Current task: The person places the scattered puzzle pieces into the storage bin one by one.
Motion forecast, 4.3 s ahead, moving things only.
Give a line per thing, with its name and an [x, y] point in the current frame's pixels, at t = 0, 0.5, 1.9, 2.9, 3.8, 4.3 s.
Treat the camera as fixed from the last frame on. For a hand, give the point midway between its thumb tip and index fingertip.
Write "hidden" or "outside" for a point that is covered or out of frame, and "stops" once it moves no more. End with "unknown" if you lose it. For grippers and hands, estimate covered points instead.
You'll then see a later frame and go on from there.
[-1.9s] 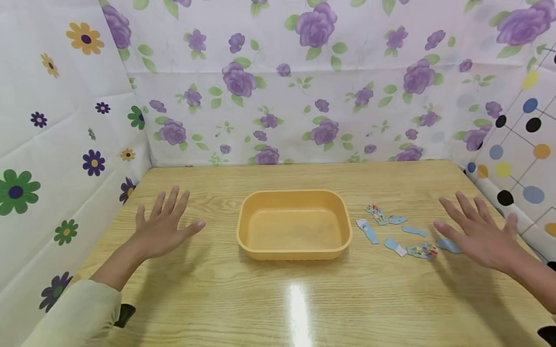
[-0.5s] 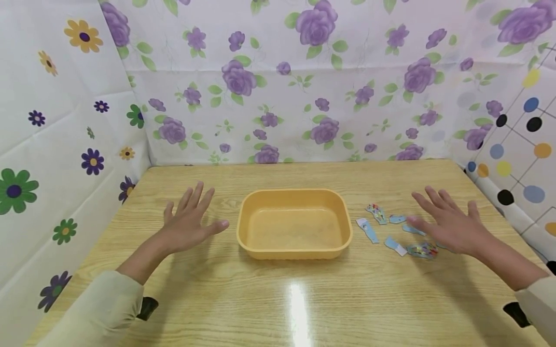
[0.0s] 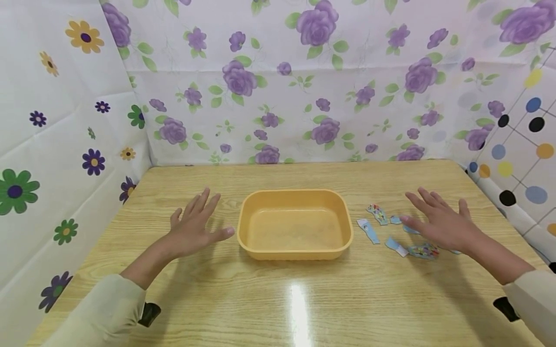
left hand: [223, 209] [232, 214] [242, 225] stops
right hand: [398, 203] [397, 203] [412, 215] [433, 234] [441, 239] [438, 239]

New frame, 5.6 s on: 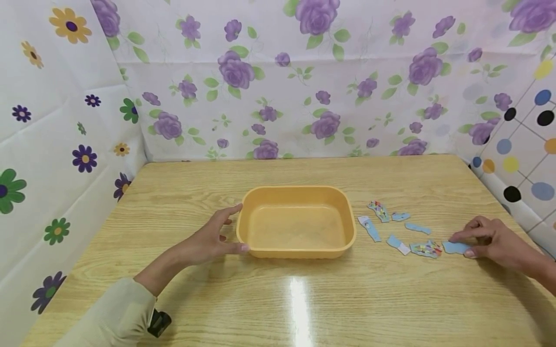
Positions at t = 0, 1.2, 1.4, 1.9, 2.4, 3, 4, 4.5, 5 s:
plain light blue puzzle piece with dark back: [457, 248] [454, 228] [456, 224] [453, 216] [450, 210] [439, 204] [420, 195] [405, 191] [384, 182]
right hand: [448, 245] [447, 224] [446, 220] [444, 212] [441, 207] [431, 201] [413, 192] [398, 189] [378, 180]

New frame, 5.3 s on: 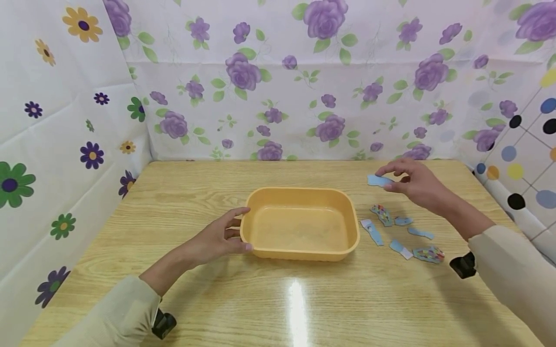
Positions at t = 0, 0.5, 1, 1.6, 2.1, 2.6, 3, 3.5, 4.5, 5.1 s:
plain light blue puzzle piece with dark back: [381, 181] [362, 180] [353, 176] [336, 177] [323, 179] [301, 180] [288, 185] [275, 195] [265, 219] [265, 219]
right hand: [374, 179] [357, 178] [350, 176] [331, 175] [319, 179] [298, 180] [285, 184] [274, 194] [265, 205] [267, 200]

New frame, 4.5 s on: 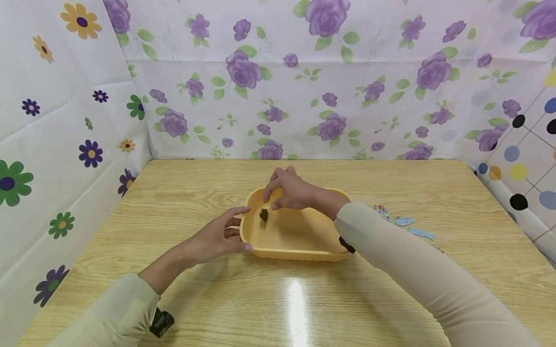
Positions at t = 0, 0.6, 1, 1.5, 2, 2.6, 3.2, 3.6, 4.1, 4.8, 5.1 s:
right hand: [265, 205] [267, 200] [271, 195] [286, 188] [299, 189] [323, 184] [345, 185] [357, 187] [372, 191] [396, 200] [405, 206]

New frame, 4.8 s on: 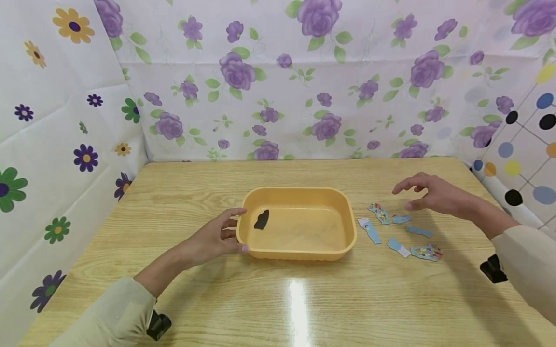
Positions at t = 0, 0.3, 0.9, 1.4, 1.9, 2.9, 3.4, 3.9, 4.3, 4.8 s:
large multicolored patterned puzzle piece: [427, 253] [427, 253] [427, 253] [427, 253] [427, 253] [425, 249] [427, 244] [421, 227] [417, 221] [410, 215]
right hand: [392, 198] [401, 204] [410, 219] [413, 235] [419, 248] [421, 250] [424, 243] [420, 227] [415, 222] [407, 217]

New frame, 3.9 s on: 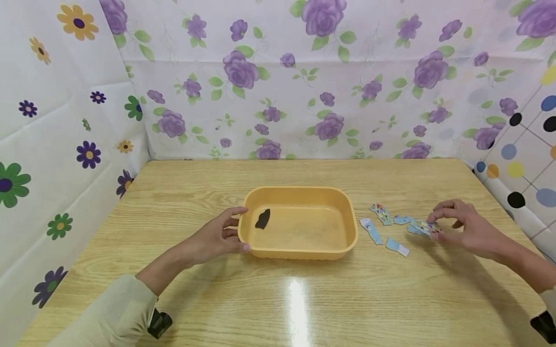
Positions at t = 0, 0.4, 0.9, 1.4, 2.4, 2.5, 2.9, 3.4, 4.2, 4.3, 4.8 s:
large multicolored patterned puzzle piece: [424, 227] [421, 222] [413, 216] [405, 209] [384, 199] [381, 199] [374, 197] [364, 196] [344, 193] [341, 192] [331, 191]
right hand: [422, 228] [418, 223] [409, 218] [402, 211] [382, 201] [379, 200] [371, 198] [363, 197] [342, 193] [339, 193] [330, 192]

